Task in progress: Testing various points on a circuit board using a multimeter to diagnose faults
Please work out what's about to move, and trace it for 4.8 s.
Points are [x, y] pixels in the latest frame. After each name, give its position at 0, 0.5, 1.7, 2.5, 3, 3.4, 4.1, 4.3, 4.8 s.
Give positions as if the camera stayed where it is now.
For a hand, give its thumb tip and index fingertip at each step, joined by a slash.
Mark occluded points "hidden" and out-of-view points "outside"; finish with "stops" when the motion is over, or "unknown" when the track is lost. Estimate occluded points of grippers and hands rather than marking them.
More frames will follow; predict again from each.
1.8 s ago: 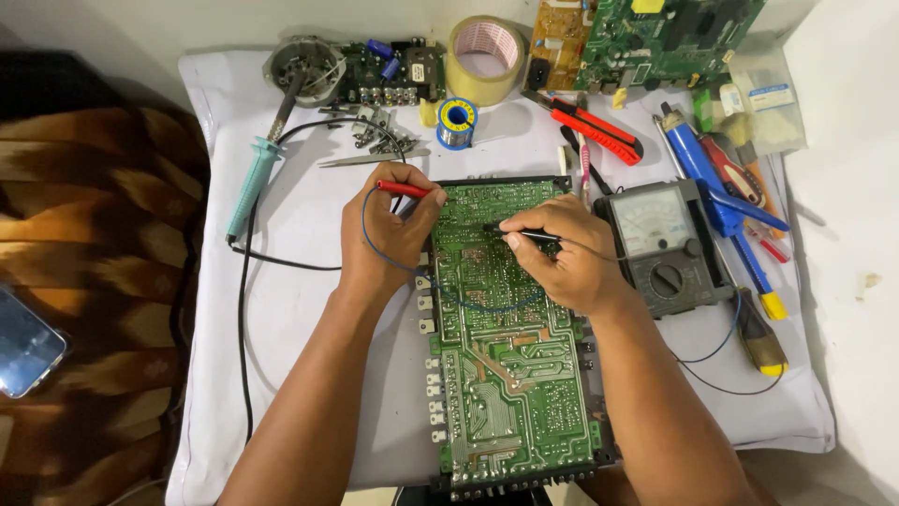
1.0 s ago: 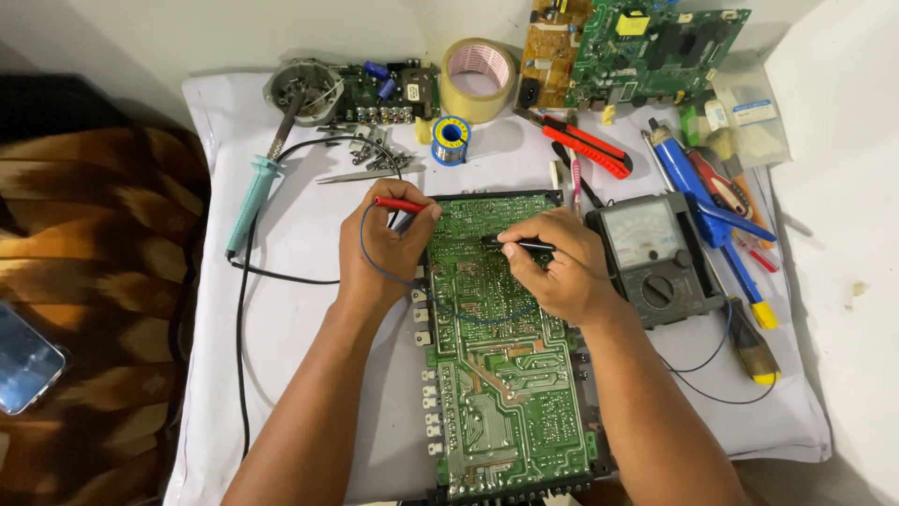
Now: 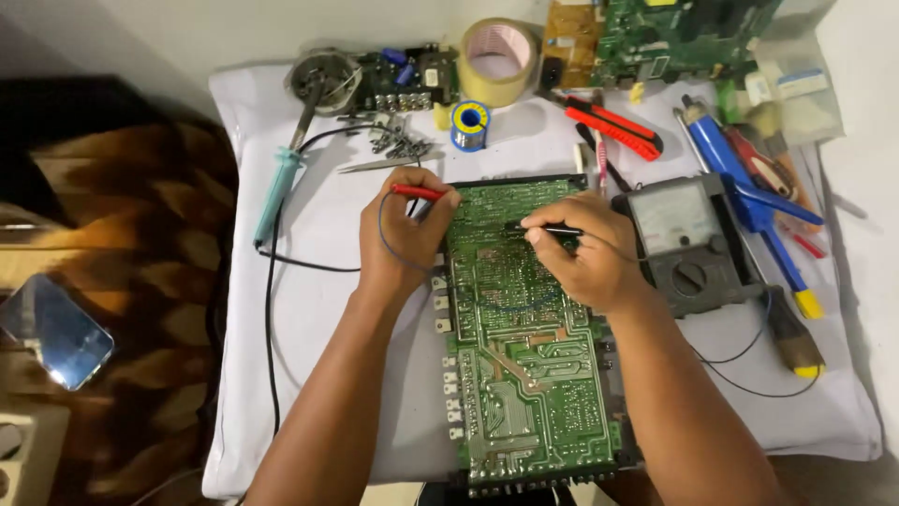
black multimeter probe: [548, 228] [540, 230] [540, 235] [550, 232] [550, 223] [547, 229] [552, 231] [560, 224] [582, 209]
right hand: [532, 226]/[528, 224] [525, 227]/[521, 226] [525, 233]/[521, 234] [534, 229]/[532, 229] [531, 221]/[529, 219] [527, 225]/[526, 224] [533, 228]/[533, 228] [540, 224]/[541, 224] [565, 206]/[559, 205]

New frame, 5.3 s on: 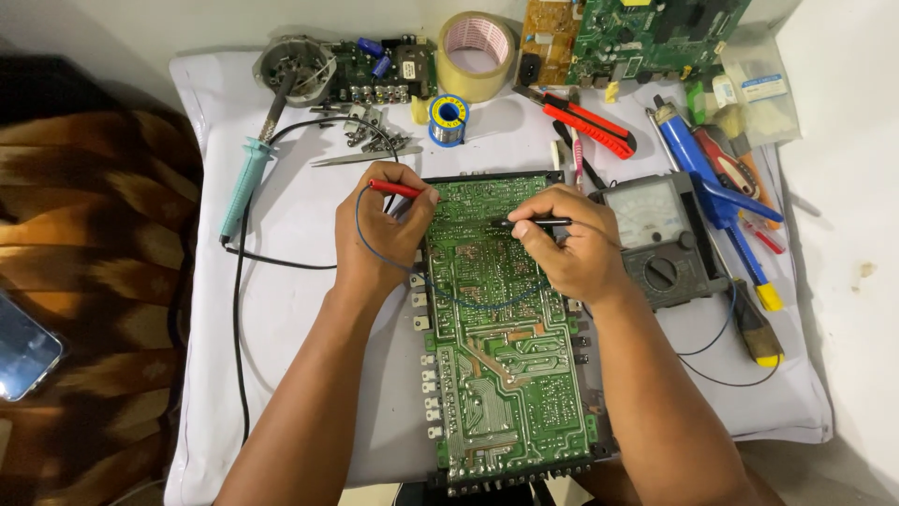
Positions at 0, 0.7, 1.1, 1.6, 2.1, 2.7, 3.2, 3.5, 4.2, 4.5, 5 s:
black multimeter probe: [537, 222] [527, 223] [536, 220] [520, 226] [523, 229] [525, 229] [527, 229] [525, 228] [536, 228] [531, 224] [568, 208]
right hand: [518, 218]/[514, 218] [509, 221]/[508, 219] [519, 219]/[517, 215] [504, 223]/[501, 223] [507, 227]/[505, 229] [507, 226]/[507, 226] [509, 225]/[510, 227] [510, 226]/[509, 229] [514, 226]/[513, 226] [516, 224]/[511, 223] [549, 206]/[542, 207]

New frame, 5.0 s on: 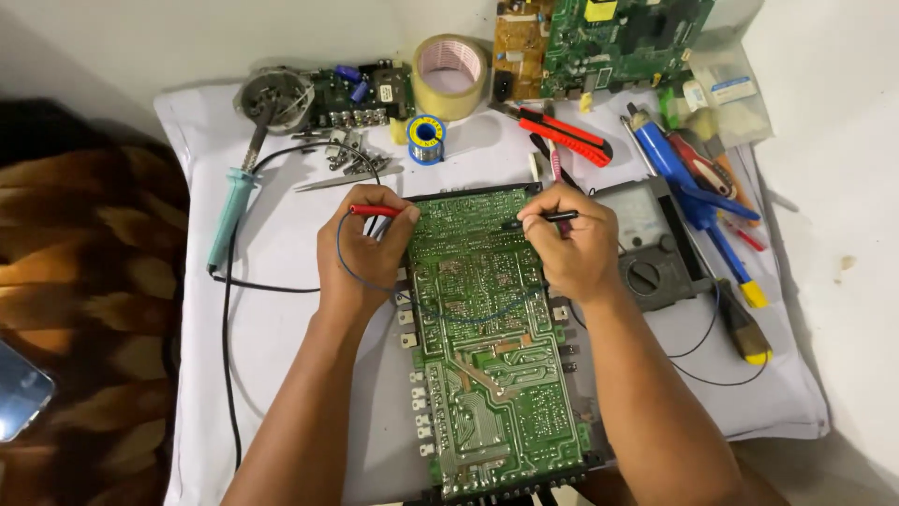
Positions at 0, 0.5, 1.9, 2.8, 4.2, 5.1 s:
black multimeter probe: [545, 218] [526, 226] [531, 226] [553, 214] stops
right hand: [526, 217]/[520, 218] [506, 227]/[503, 225] [512, 226]/[509, 226] [538, 213]/[529, 214] stops

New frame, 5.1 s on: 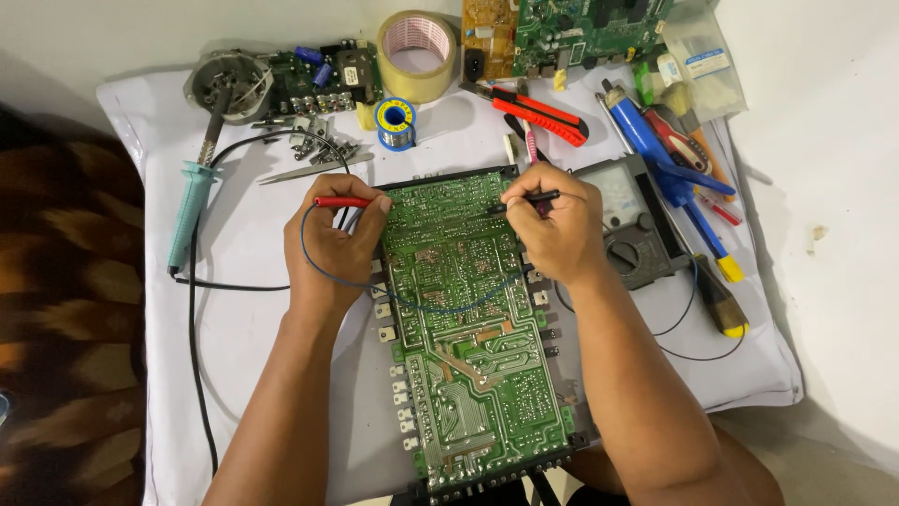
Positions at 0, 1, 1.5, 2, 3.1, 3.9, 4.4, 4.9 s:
black multimeter probe: [530, 200] [542, 194] [542, 195] [536, 195] [549, 189] stops
right hand: [513, 197]/[503, 198] [527, 195]/[516, 194] [531, 196]/[518, 195] [525, 200]/[513, 200] [538, 189]/[527, 187] [533, 189]/[523, 190] stops

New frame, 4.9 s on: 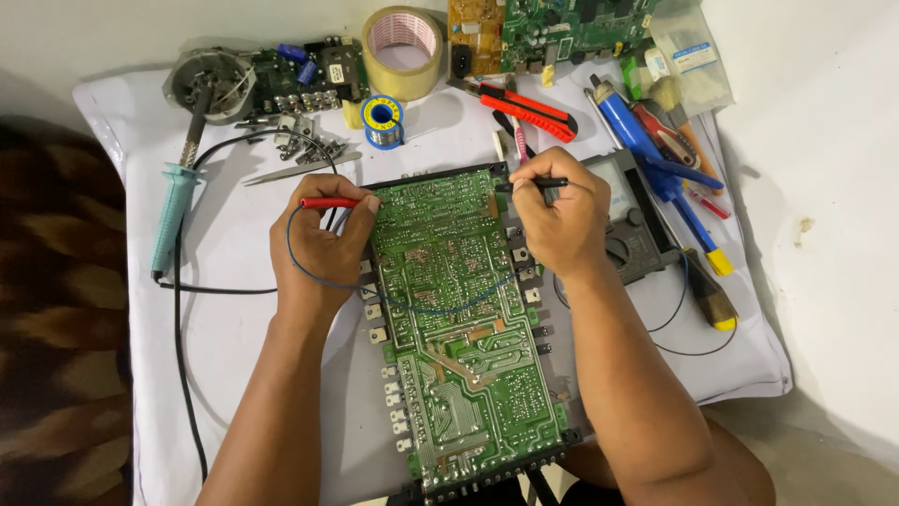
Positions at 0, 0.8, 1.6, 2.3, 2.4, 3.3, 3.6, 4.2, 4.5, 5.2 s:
black multimeter probe: [537, 183] [533, 178] [515, 194] [528, 180] [521, 184] [508, 187] [513, 189] [512, 189] [518, 190] [500, 194]
right hand: [523, 180]/[514, 180] [521, 177]/[511, 176] [500, 191]/[504, 196] [511, 181]/[503, 178] [507, 183]/[498, 181] [496, 186]/[485, 185] [500, 188]/[490, 189] [500, 187]/[490, 186] [499, 188]/[489, 189] [485, 192]/[476, 193]

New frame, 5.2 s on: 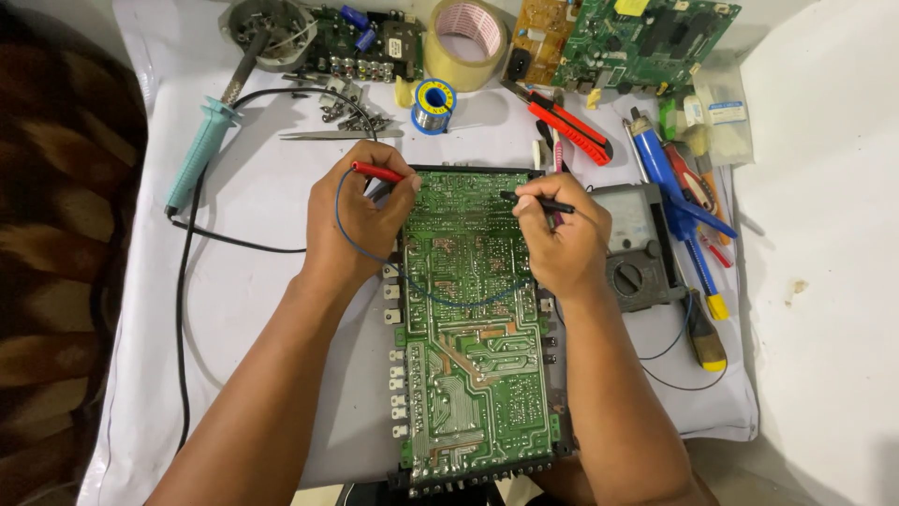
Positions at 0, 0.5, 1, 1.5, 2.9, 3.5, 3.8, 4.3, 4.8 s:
right hand: [528, 197]/[519, 196] [523, 197]/[515, 195] [523, 195]/[514, 195] [519, 200]/[512, 198] [512, 198]/[502, 195] stops

